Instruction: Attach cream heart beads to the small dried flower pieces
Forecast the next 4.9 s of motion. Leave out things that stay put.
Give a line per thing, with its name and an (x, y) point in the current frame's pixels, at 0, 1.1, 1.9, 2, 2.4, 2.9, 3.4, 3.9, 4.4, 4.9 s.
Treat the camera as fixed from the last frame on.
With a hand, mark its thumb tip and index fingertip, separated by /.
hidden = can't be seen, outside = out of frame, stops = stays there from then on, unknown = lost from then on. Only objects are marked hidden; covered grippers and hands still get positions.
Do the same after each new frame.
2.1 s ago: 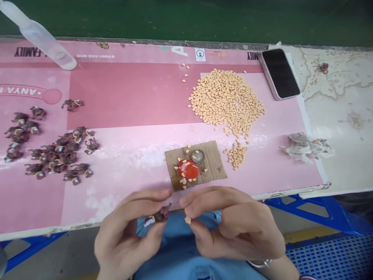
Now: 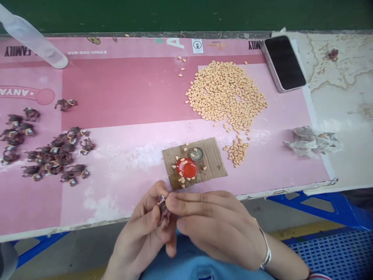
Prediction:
small dark maroon flower piece: (163, 208) (126, 2) outside stops
small dark maroon flower piece: (87, 145) (87, 145) (87, 145) (87, 145) (87, 145) (87, 145) (87, 145) (95, 150) (121, 182) (163, 194)
cream heart bead: hidden hidden hidden hidden (184, 206) (181, 211) (196, 170) (194, 167) (191, 165) (196, 167)
left hand: (165, 211)/(169, 198) (138, 12)/(115, 14) (214, 212)/(218, 220) (197, 209)/(205, 218) (181, 195)/(191, 210) (175, 208)/(185, 211) (96, 159)/(85, 138) (103, 154)/(97, 146) (120, 183)/(121, 170) (161, 194)/(158, 181)
right hand: (186, 220)/(169, 230) (261, 142)/(256, 144) (211, 215)/(205, 243) (220, 215)/(193, 221) (192, 207)/(193, 225) (187, 205)/(180, 211) (205, 165)/(199, 176) (202, 165)/(195, 176) (199, 162)/(194, 176) (207, 163)/(201, 177)

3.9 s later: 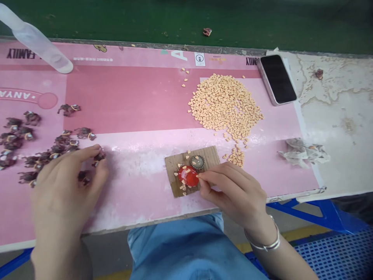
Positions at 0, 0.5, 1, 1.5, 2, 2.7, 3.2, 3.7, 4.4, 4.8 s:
small dark maroon flower piece: (99, 157) (128, 192) (171, 204) (180, 205) (181, 206) (175, 187) outside outside stops
small dark maroon flower piece: (85, 134) (85, 134) (85, 134) (85, 134) (85, 134) (85, 134) (85, 134) (85, 134) (85, 134) (90, 118)
cream heart bead: (198, 176) (194, 174) (201, 177) (199, 175) (203, 214) (188, 191) hidden hidden hidden hidden
cream heart bead: hidden hidden hidden hidden hidden hidden hidden hidden (229, 155) (225, 167)
left hand: (105, 160)/(100, 152) (123, 190)/(127, 179) (169, 205)/(164, 190) (186, 203)/(171, 191) (180, 202)/(180, 188) (175, 186)/(167, 177) (131, 19)/(115, 13) (143, 21)/(123, 4) (92, 148)/(89, 138) (99, 120)/(102, 126)
right hand: (204, 174)/(198, 185) (202, 171)/(198, 185) (211, 172)/(206, 187) (206, 172)/(202, 182) (205, 197)/(201, 217) (202, 205)/(183, 194) (206, 179)/(211, 147) (239, 155)/(228, 153) (236, 153)/(237, 160) (233, 165)/(235, 178)

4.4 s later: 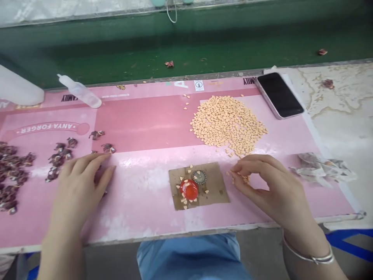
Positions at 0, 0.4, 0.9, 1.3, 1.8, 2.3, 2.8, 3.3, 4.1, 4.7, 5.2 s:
small dark maroon flower piece: (108, 148) (112, 143) (174, 235) (172, 230) (160, 202) (163, 203) (171, 213) (175, 211) (163, 73) (171, 70) (171, 70)
cream heart bead: (230, 172) (224, 184) (188, 227) (188, 220) (196, 189) (194, 188) (193, 194) (181, 212) hidden hidden hidden
left hand: (112, 165)/(110, 157) (118, 142)/(120, 146) (179, 220)/(188, 231) (175, 214)/(188, 226) (157, 204)/(161, 198) (161, 204)/(158, 196) (168, 208)/(168, 206) (173, 209)/(171, 204) (165, 78)/(153, 84) (110, 128)/(109, 127) (109, 131)/(98, 134)
right hand: (237, 170)/(238, 178) (232, 182)/(233, 196) (193, 220)/(202, 251) (192, 210)/(188, 220) (202, 185)/(198, 193) (202, 186)/(195, 198) (198, 188)/(193, 201) (188, 218)/(177, 217) (263, 168)/(259, 165) (259, 169)/(255, 171) (266, 177)/(268, 179)

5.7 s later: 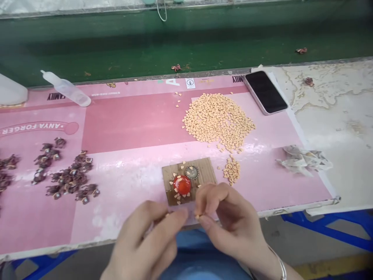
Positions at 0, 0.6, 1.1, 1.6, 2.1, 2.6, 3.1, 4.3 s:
small dark maroon flower piece: hidden hidden hidden hidden (125, 201) (133, 195) (152, 209) (168, 204)
cream heart bead: (197, 217) (189, 218) (182, 219) (177, 216) (188, 184) (186, 184) (184, 201) (176, 208)
right hand: (196, 211)/(210, 219) (187, 215)/(187, 224) (186, 208)/(181, 220) (185, 209)/(177, 218) (196, 181)/(185, 189) (192, 183)/(186, 191) (192, 190)/(185, 202) (183, 208)/(174, 206)

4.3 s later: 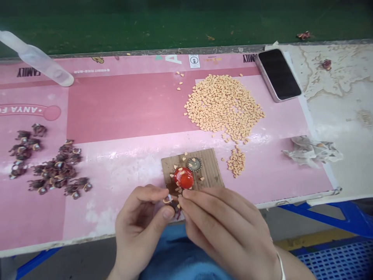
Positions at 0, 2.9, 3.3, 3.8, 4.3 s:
small dark maroon flower piece: (172, 205) (207, 22) stops
cream heart bead: hidden (241, 181) (221, 197) (189, 221) (188, 202)
right hand: (188, 206)/(177, 203) (246, 181)/(254, 192) (206, 229)/(192, 238) (199, 222)/(198, 247) (198, 195)/(211, 216)

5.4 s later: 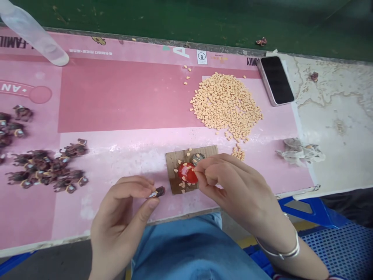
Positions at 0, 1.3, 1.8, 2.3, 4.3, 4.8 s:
small dark maroon flower piece: (156, 192) (184, 213) (197, 201) hidden (181, 32) (181, 32)
cream heart bead: (193, 170) (191, 214) (204, 202) hidden hidden hidden
left hand: (149, 193)/(148, 195) (185, 205)/(177, 208) (195, 196)/(182, 202) unknown
right hand: (203, 171)/(206, 192) (199, 207)/(195, 218) (205, 216)/(212, 239) (248, 160)/(248, 154) (203, 174)/(205, 191) (201, 173)/(204, 192)

